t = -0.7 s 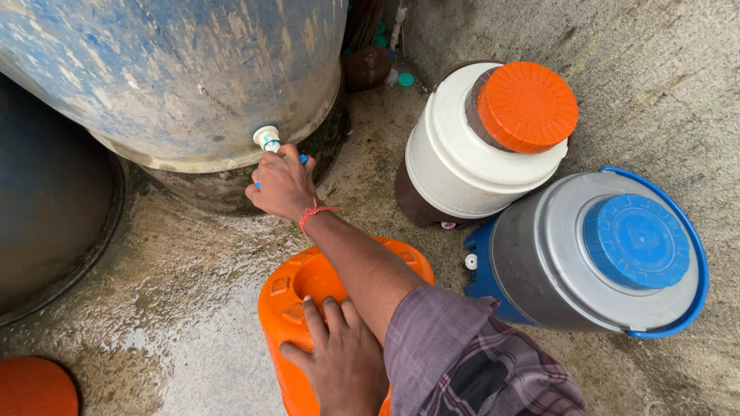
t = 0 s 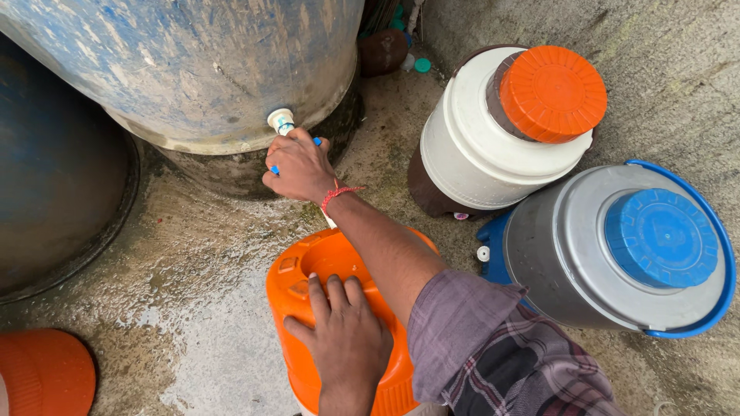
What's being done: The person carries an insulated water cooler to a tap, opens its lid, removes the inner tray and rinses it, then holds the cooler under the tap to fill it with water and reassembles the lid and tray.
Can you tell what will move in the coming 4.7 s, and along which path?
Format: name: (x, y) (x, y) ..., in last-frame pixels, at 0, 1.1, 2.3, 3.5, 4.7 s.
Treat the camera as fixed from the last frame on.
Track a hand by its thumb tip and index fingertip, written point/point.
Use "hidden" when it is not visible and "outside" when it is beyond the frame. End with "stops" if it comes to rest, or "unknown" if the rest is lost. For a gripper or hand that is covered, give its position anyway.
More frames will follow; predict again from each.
orange and white water cooler: (353, 329) (356, 330) (357, 333) (359, 335) (365, 341)
left hand: (363, 308)/(349, 286) (362, 307)/(348, 285) (362, 306)/(346, 286) (363, 302)/(348, 285) (377, 302)/(362, 274)
right hand: (273, 181)/(277, 178) (278, 185)/(282, 183) (281, 187)/(281, 185) (348, 192)/(349, 196) (350, 253)/(348, 257)

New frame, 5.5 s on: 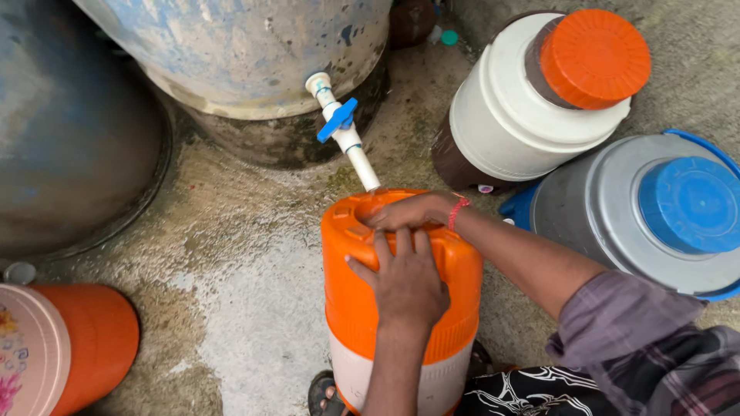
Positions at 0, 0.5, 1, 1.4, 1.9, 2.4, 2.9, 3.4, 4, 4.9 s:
orange and white water cooler: (401, 303) (399, 303) (394, 303) (392, 298) (392, 297) (404, 295) (378, 302) (374, 302) (359, 296) (417, 314)
left hand: (431, 279)/(413, 229) (425, 278)/(408, 242) (410, 265)/(392, 257) (380, 285)/(360, 245) (376, 263)/(334, 235) (398, 269)/(376, 252) (374, 253)/(341, 248) (395, 257)/(353, 254) (353, 252)/(301, 268) (370, 258)/(346, 256)
right hand: (381, 226)/(381, 229) (379, 226)/(368, 229) (434, 281)/(430, 240) (404, 255)/(403, 199) (404, 263)/(398, 212) (420, 243)/(431, 213) (396, 271)/(378, 227) (446, 303)/(435, 243) (430, 314)/(401, 237) (390, 310)/(383, 248)

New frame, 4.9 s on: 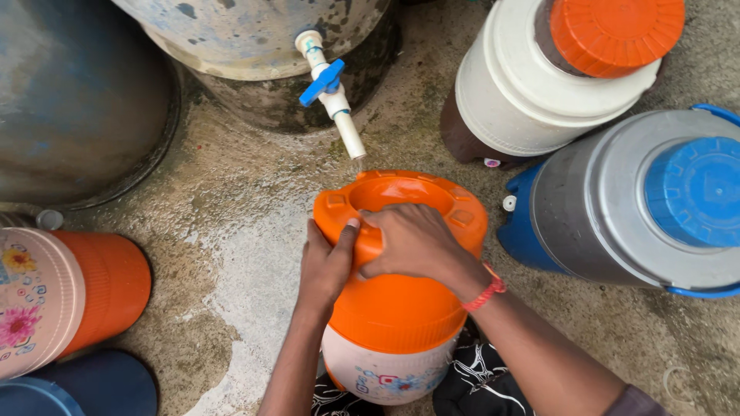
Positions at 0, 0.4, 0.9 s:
orange and white water cooler: (395, 283) (387, 279) (372, 272)
left hand: (352, 225)/(335, 222) (339, 216)/(346, 204) (322, 193)/(324, 184)
right hand: (365, 277)/(367, 216) (367, 265)/(373, 197) (378, 258)/(386, 183)

